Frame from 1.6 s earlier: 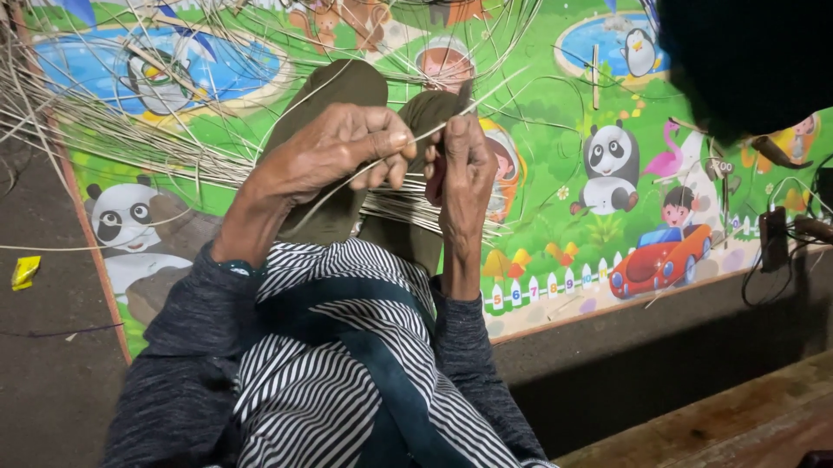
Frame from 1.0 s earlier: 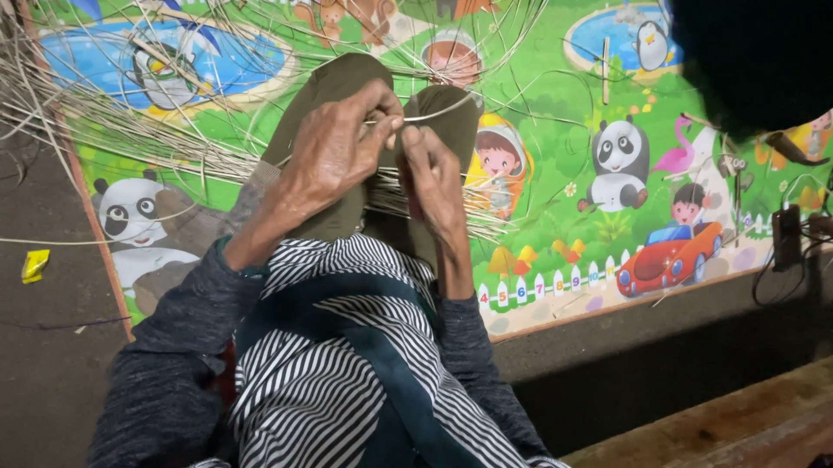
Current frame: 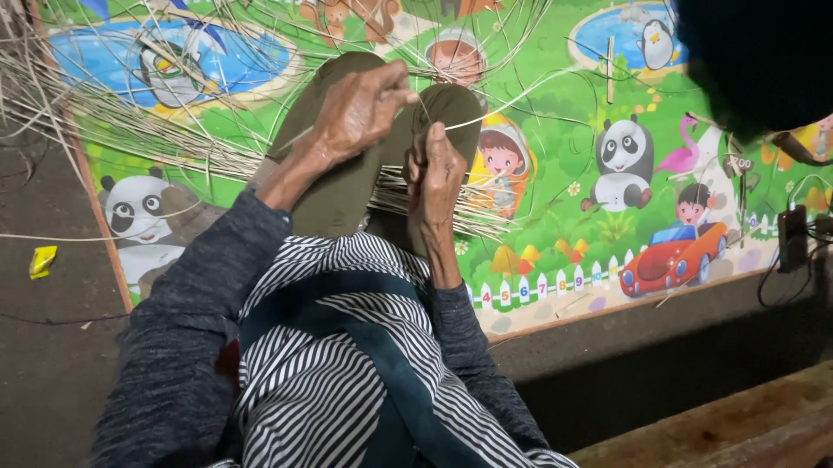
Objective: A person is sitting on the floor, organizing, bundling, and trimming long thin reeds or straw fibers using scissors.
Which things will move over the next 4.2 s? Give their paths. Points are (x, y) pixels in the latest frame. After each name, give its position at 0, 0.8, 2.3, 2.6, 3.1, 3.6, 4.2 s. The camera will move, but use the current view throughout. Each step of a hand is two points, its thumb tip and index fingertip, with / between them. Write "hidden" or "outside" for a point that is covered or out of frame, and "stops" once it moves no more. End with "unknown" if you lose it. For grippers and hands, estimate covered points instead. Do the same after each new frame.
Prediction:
pink-handled scissors: (420, 156) hidden (361, 160) (385, 234) (359, 156) (367, 148) (580, 218)
long thin reed strand: (436, 126) hidden (342, 92) (324, 145) (366, 95) (354, 124) hidden
left hand: (408, 94)/(395, 102) (114, 46)/(100, 41) (315, 57)/(312, 51) (179, 29)/(178, 31) (353, 102)/(355, 110) (341, 135)/(336, 133) (28, 10)/(35, 17)
right hand: (440, 130)/(423, 159) (594, 198)/(593, 171) (367, 137)/(361, 181) (395, 210)/(397, 247) (351, 137)/(350, 162) (369, 117)/(360, 158) (643, 196)/(589, 232)

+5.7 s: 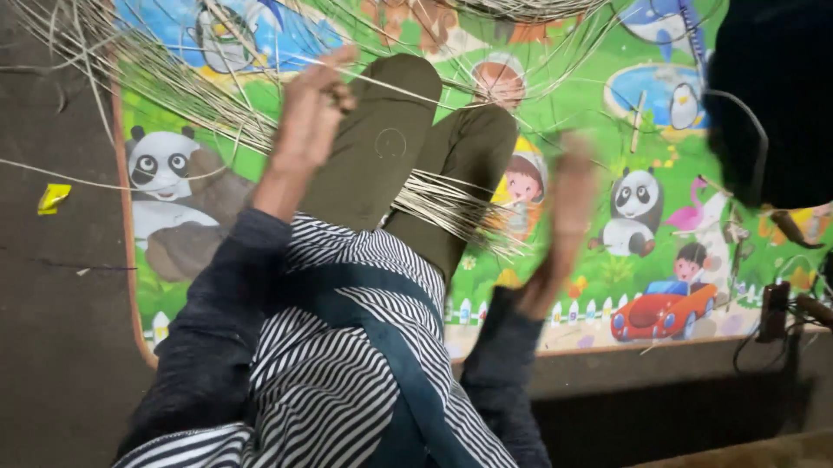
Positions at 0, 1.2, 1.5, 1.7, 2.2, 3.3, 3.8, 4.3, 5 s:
pink-handled scissors: hidden (380, 163) (375, 168) (398, 171) (470, 184) (341, 180) (304, 175) (445, 180) (359, 193)
long thin reed strand: (384, 85) (386, 105) (377, 105) (377, 99) (384, 90) (339, 115) (318, 121) (297, 97) (355, 128)
left hand: (337, 74)/(349, 52) (363, 100)/(381, 85) (332, 80)/(358, 90) (302, 67)/(329, 80) (228, 38)/(237, 49) (257, 72)/(288, 84) (250, 106)/(267, 137) outside/(24, 81) (332, 119)/(339, 148)
right hand: (562, 165)/(568, 133) (386, 104)/(362, 124) (395, 106)/(377, 133) (424, 112)/(405, 139) (501, 128)/(487, 151) (335, 126)/(311, 159) (285, 105)/(282, 149) (476, 142)/(455, 150) (367, 128)/(340, 169)

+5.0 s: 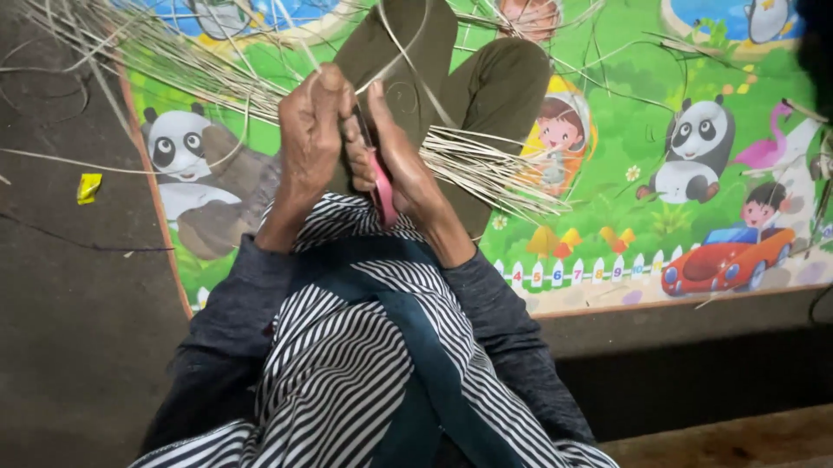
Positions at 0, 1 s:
pink-handled scissors: (374, 162) (522, 137)
long thin reed strand: (364, 86) (443, 39)
left hand: (335, 76)/(347, 111) (153, 14)/(152, 4)
right hand: (379, 84)/(351, 135) (570, 74)/(536, 103)

